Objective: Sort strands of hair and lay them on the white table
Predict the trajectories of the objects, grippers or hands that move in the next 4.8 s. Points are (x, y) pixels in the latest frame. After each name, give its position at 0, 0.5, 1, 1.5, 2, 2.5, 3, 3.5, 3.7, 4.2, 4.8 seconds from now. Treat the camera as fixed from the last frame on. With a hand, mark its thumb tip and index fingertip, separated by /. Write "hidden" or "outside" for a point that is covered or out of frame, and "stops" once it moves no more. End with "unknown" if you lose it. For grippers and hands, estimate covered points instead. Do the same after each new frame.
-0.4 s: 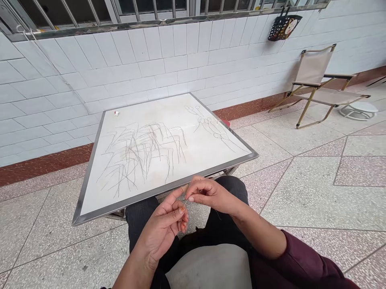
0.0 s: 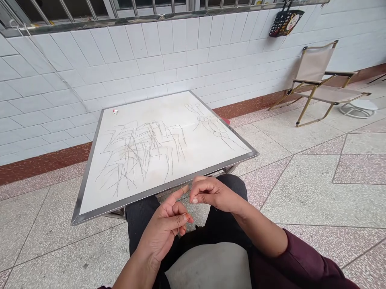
long thin hair strand: (191, 204) (201, 182) (185, 195) (186, 194) (188, 189) (187, 189) (187, 186) (189, 185) (190, 186) (189, 184) (186, 184)
left hand: (190, 214)/(188, 189) (166, 210)/(164, 189) (182, 197)/(178, 180) (179, 204)/(184, 192) (174, 193)/(173, 172) (179, 190)/(181, 173) (177, 190)/(182, 176) (175, 189)/(174, 168) (181, 189)/(183, 168) (179, 186)/(182, 166) (175, 183)/(177, 164)
right hand: (191, 201)/(190, 204) (199, 180)/(202, 183) (187, 194)/(186, 195) (187, 193)/(186, 196) (190, 188)/(189, 190) (189, 190)/(188, 191) (191, 188)/(187, 188) (193, 185)/(189, 186) (192, 186)/(188, 186) (192, 187)/(188, 185) (187, 192)/(185, 183)

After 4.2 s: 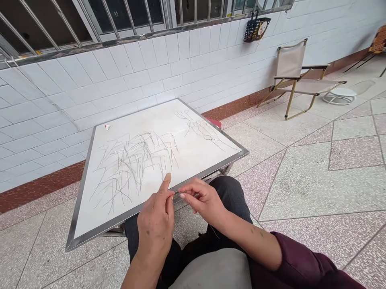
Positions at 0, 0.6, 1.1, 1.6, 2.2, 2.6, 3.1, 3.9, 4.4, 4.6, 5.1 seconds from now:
long thin hair strand: (178, 193) (176, 194) (174, 196) (170, 195) (172, 194) (175, 188) (174, 198) (172, 199) (167, 202) (162, 203) (148, 198)
left hand: (168, 197)/(169, 176) (165, 194)/(165, 175) (166, 193)/(165, 176) (165, 190)/(162, 174) (165, 188)/(162, 172) (135, 183)/(130, 171) (172, 192)/(165, 185) (167, 192)/(156, 181) (156, 192)/(144, 181) (147, 192)/(135, 182) (146, 193)/(134, 183)
right hand: (182, 196)/(178, 194) (177, 201)/(175, 193) (178, 201)/(175, 198) (176, 203)/(171, 198) (178, 201)/(175, 198) (181, 194)/(180, 194) (178, 200)/(175, 198) (179, 204)/(173, 205) (178, 211)/(174, 211) (181, 215)/(179, 216) (190, 194)/(186, 193)

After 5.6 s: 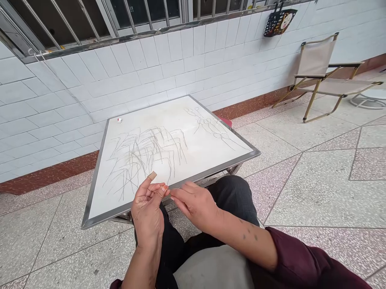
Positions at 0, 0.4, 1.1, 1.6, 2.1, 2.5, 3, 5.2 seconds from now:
long thin hair strand: (167, 191) (165, 194) (138, 192) (160, 207) (162, 212) (175, 207) (178, 197) hidden
left hand: (165, 185)/(154, 174) (161, 185)/(149, 174) (138, 186)/(124, 177) (151, 192)/(140, 177) (152, 195)/(142, 181) (171, 197)/(161, 179) (165, 193)/(158, 178) unknown
right hand: (175, 197)/(172, 200) (176, 202)/(175, 208) (193, 219)/(195, 228) (172, 214)/(168, 225) (174, 228)/(172, 232) (179, 215)/(177, 213) (187, 203)/(186, 203) (195, 128)/(196, 128)

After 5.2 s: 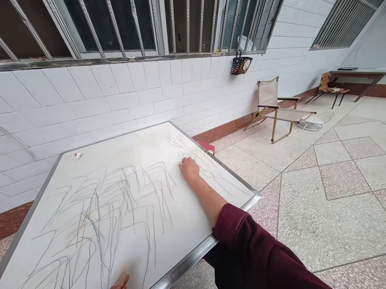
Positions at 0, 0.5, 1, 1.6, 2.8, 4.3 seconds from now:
long thin hair strand: (184, 161) (182, 166) (183, 180) outside outside outside
right hand: (181, 165)/(182, 164) (184, 171)/(187, 168) (187, 185)/(185, 182) outside outside outside

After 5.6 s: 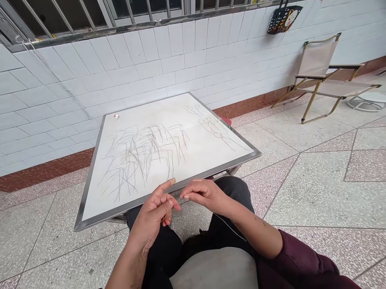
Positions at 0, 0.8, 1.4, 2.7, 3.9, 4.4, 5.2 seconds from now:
long thin hair strand: (208, 210) (208, 208) (198, 209) (179, 193) (179, 196) (175, 195) (169, 192)
left hand: (175, 195)/(175, 180) (182, 194)/(178, 177) (175, 190)/(174, 176) (173, 187)/(176, 175) (172, 188)/(176, 175) (163, 185)/(164, 173) (165, 185)/(163, 171)
right hand: (184, 196)/(180, 199) (186, 193)/(185, 195) (184, 195)/(181, 196) (183, 196)/(177, 194) (184, 197)/(180, 201) (186, 203)/(186, 209) (174, 197)/(171, 195)

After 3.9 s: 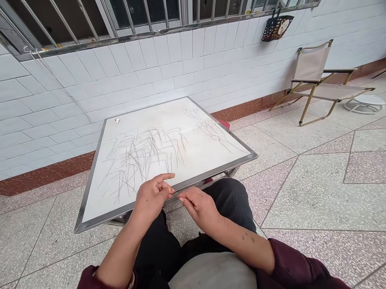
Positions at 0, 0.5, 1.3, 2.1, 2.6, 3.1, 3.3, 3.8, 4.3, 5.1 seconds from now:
long thin hair strand: (177, 197) (173, 197) (167, 193) (174, 193) (190, 200) (192, 202) (191, 200) (192, 203) (193, 200) (191, 205)
left hand: (170, 189)/(174, 177) (161, 186)/(163, 174) (163, 186)/(162, 172) (151, 192)/(153, 181) (164, 197)/(164, 183) (164, 202)/(163, 184) (157, 196)/(158, 181) (167, 203)/(164, 183) (154, 197)/(154, 180) (167, 202)/(164, 189)
right hand: (182, 198)/(178, 202) (183, 204)/(183, 210) (171, 198)/(169, 196) (178, 192)/(175, 193) (181, 190)/(178, 194) (181, 190)/(177, 196) (182, 188)/(178, 193) (181, 192)/(178, 198) stops

